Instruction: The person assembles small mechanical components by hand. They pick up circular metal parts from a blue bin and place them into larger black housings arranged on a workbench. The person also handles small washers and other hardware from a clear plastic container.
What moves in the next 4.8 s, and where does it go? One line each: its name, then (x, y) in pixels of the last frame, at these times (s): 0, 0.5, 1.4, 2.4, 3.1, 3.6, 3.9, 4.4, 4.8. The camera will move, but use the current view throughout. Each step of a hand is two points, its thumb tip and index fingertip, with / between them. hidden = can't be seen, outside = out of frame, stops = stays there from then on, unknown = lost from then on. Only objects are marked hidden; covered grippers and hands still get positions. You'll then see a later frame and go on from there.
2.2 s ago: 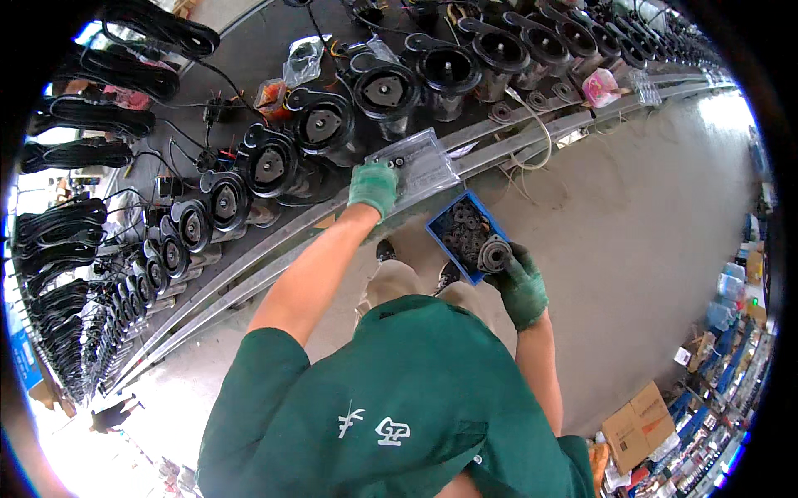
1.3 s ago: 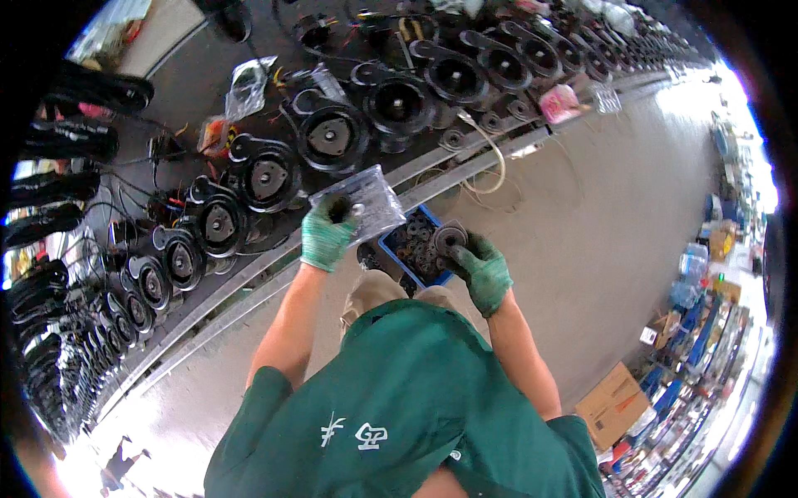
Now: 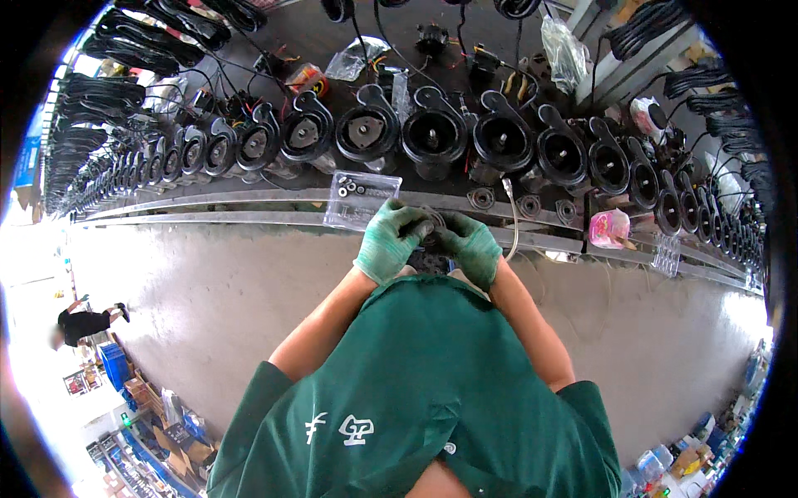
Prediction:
round metal bearing plate: (430, 224) (415, 231) (426, 133) (433, 135) stops
round metal bearing plate: (481, 198) (481, 198) hidden (484, 200) (441, 211) (437, 214) (438, 220) (522, 138) (502, 138)
clear plastic tray of bearings: (362, 200) (362, 200) (370, 204) (410, 210) (404, 204) stops
left hand: (425, 227)/(423, 213) (415, 239)/(418, 225) (340, 208)/(335, 191) (388, 207)/(384, 199) (423, 223)/(429, 208) (430, 216)/(427, 200) (434, 223)/(432, 213) (403, 210)/(397, 193) (379, 205)/(375, 186)
right hand: (436, 231)/(428, 219) (423, 239)/(420, 224) (433, 145)/(426, 132) (478, 200)/(495, 188) (446, 211)/(441, 205) (444, 219)/(441, 210) (439, 225)/(442, 214) (520, 148)/(524, 134) (501, 151)/(499, 134)

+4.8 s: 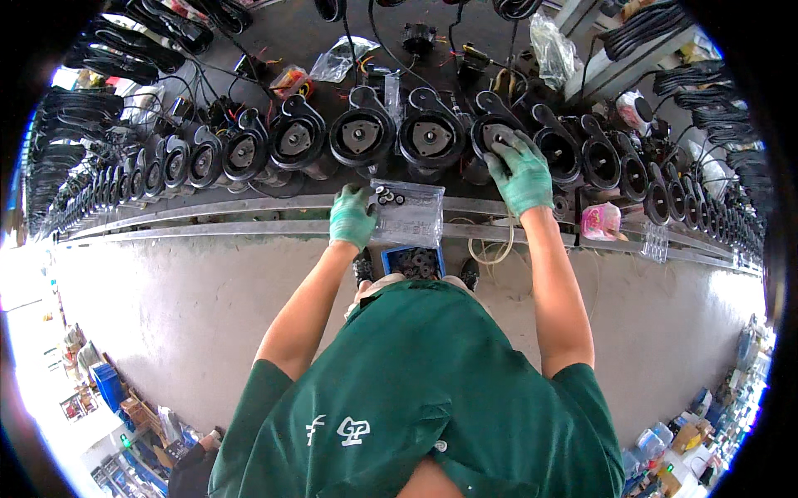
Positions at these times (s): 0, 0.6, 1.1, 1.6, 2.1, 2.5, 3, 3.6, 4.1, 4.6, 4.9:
rusty round metal bearing plate: (522, 202) (522, 202) (527, 202) (503, 216) (454, 222) (446, 225) (443, 227) (441, 230) (534, 168) (557, 152) (555, 152)
left hand: (373, 209)/(368, 189) (376, 204)/(373, 190) (381, 209)/(377, 196) (390, 211)/(385, 198) (439, 230)/(442, 211) (439, 222)/(435, 202) (433, 225)/(434, 221) (435, 236)/(434, 228) (422, 211)/(416, 192) (367, 213)/(365, 196) (377, 210)/(371, 191)
right hand: (498, 151)/(497, 134) (520, 210)/(535, 202) (523, 198)/(529, 193) (509, 213)/(508, 206) (456, 218)/(453, 208) (454, 224)/(449, 211) (446, 230)/(444, 216) (445, 238)/(443, 219) (528, 179)/(535, 166) (549, 159)/(552, 150) (563, 199)/(569, 192)

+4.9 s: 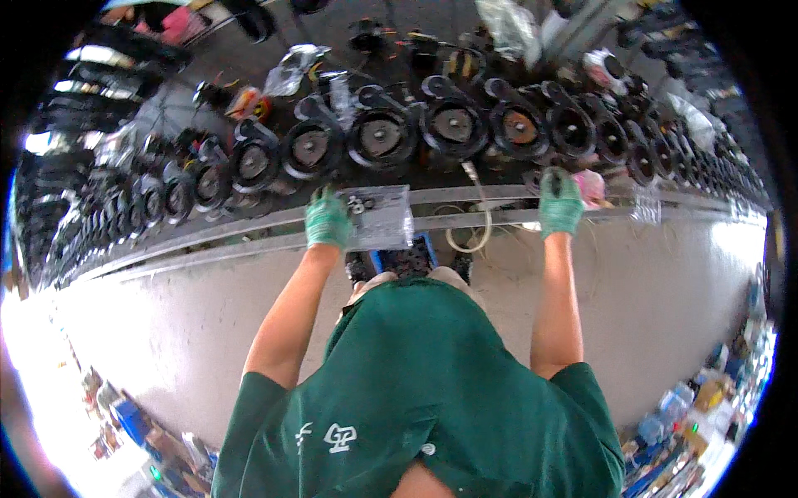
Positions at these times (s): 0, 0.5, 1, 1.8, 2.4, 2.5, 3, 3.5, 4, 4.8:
round metal bearing plate: (532, 182) (534, 182) (522, 191) (406, 235) (398, 220) (399, 222) (421, 228) (588, 143) (599, 142) (572, 129)
small ring bearing: hidden hidden hidden hidden (409, 210) (430, 201) (513, 168) (585, 143) (597, 143) hidden
left hand: (351, 214)/(343, 195) (345, 205)/(342, 195) (376, 209)/(376, 197) (413, 236)/(419, 217) (407, 217)/(396, 199) (408, 222)/(399, 207) (422, 230)/(420, 217) (355, 250)/(352, 237) (341, 262)/(338, 253) (333, 249)/(331, 238)
right hand: (540, 177)/(546, 168) (529, 178)/(550, 156) (519, 191)/(518, 184) (425, 215)/(411, 204) (410, 218)/(403, 204) (411, 219)/(405, 209) (433, 225)/(435, 214) (596, 149)/(593, 141) (594, 141)/(601, 136) (560, 163)/(566, 152)

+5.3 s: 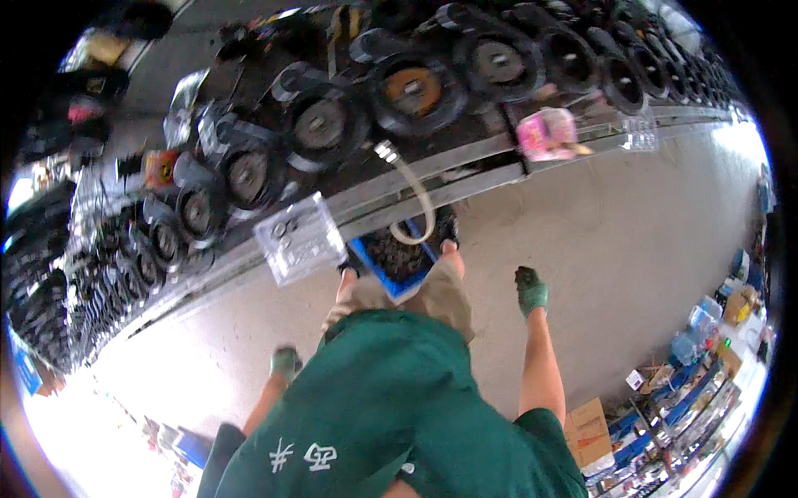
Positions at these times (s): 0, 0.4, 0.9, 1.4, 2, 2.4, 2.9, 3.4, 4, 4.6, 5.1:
empty clear ribbed plastic tray: (638, 131) (638, 131) (638, 131) (638, 131) (630, 115) (638, 138) (684, 166) (685, 78) (564, 9) (584, 18) (584, 18)
pink plastic cup with brush: (547, 134) (547, 134) (547, 134) (547, 134) (547, 134) (547, 134) (547, 134) (547, 134) (547, 134) (531, 130) (497, 137)
left hand: (299, 354)/(297, 356) (321, 364)/(317, 357) (372, 344)/(366, 337) (433, 365)/(430, 362) (431, 362)/(426, 359) (448, 333)/(441, 326) (455, 328)/(449, 324) (448, 331)/(444, 329) (459, 355)/(457, 353) (451, 363)/(445, 358) (483, 385)/(477, 382)
right hand: (522, 277)/(520, 272) (515, 267)/(513, 268) (530, 246)/(531, 245) (588, 260)/(584, 260) (618, 115)/(612, 116) (622, 145)/(618, 139) (669, 164)/(665, 147) (675, 73)/(667, 62) (582, 12)/outside (529, 110)/(511, 107) (490, 139)/(470, 124)

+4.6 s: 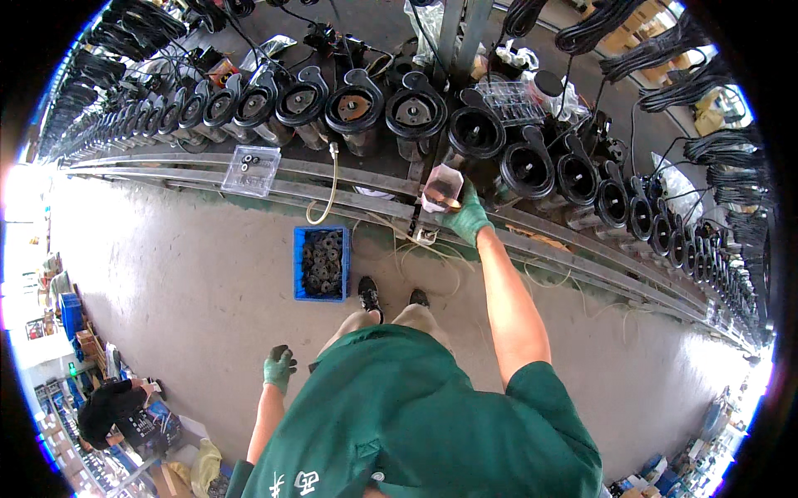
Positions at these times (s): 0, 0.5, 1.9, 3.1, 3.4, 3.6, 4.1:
pink plastic cup with brush: (443, 189) (409, 177) (408, 165) (408, 165) (408, 165) (408, 165) hidden
left hand: (290, 352)/(289, 347) (307, 399)/(305, 395) (290, 302)/(290, 299) (298, 307)/(300, 301) (284, 321)/(287, 319) (278, 334)/(280, 326) (306, 320)/(304, 313)
right hand: (456, 180)/(446, 175) (408, 180)/(406, 169) (355, 323)/(359, 322) (376, 338)/(378, 340) (356, 347)/(358, 345) (368, 339)/(371, 336) (413, 341)/(415, 338)

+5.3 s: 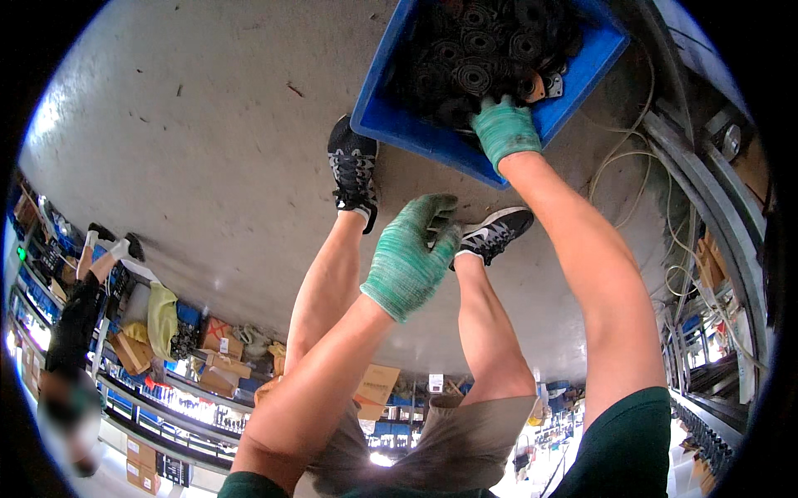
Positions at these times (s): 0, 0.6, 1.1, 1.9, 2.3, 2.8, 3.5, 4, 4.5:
stack of metal bearing plates: hidden (489, 161) (460, 199) (447, 192) (454, 194) (449, 184) (440, 169) (452, 157) (440, 166)
small handful of metal bearing plates: hidden hidden hidden (496, 17) hidden hidden (484, 89) (436, 214) (412, 209)
left hand: (457, 232)/(456, 206) (422, 162)/(431, 145) (432, 165)/(474, 158) (438, 162)/(457, 140) (445, 161)/(468, 143) (432, 154)/(459, 134) (410, 141)/(441, 120) (367, 124)/(463, 124) (387, 161)/(431, 143)
right hand: (488, 128)/(484, 115) (482, 169)/(475, 140) (459, 231)/(521, 156) (498, 17)/(504, 5) (485, 49)/(480, 29) (473, 99)/(479, 68) (489, 85)/(501, 63) (413, 232)/(468, 150) (386, 242)/(435, 137)

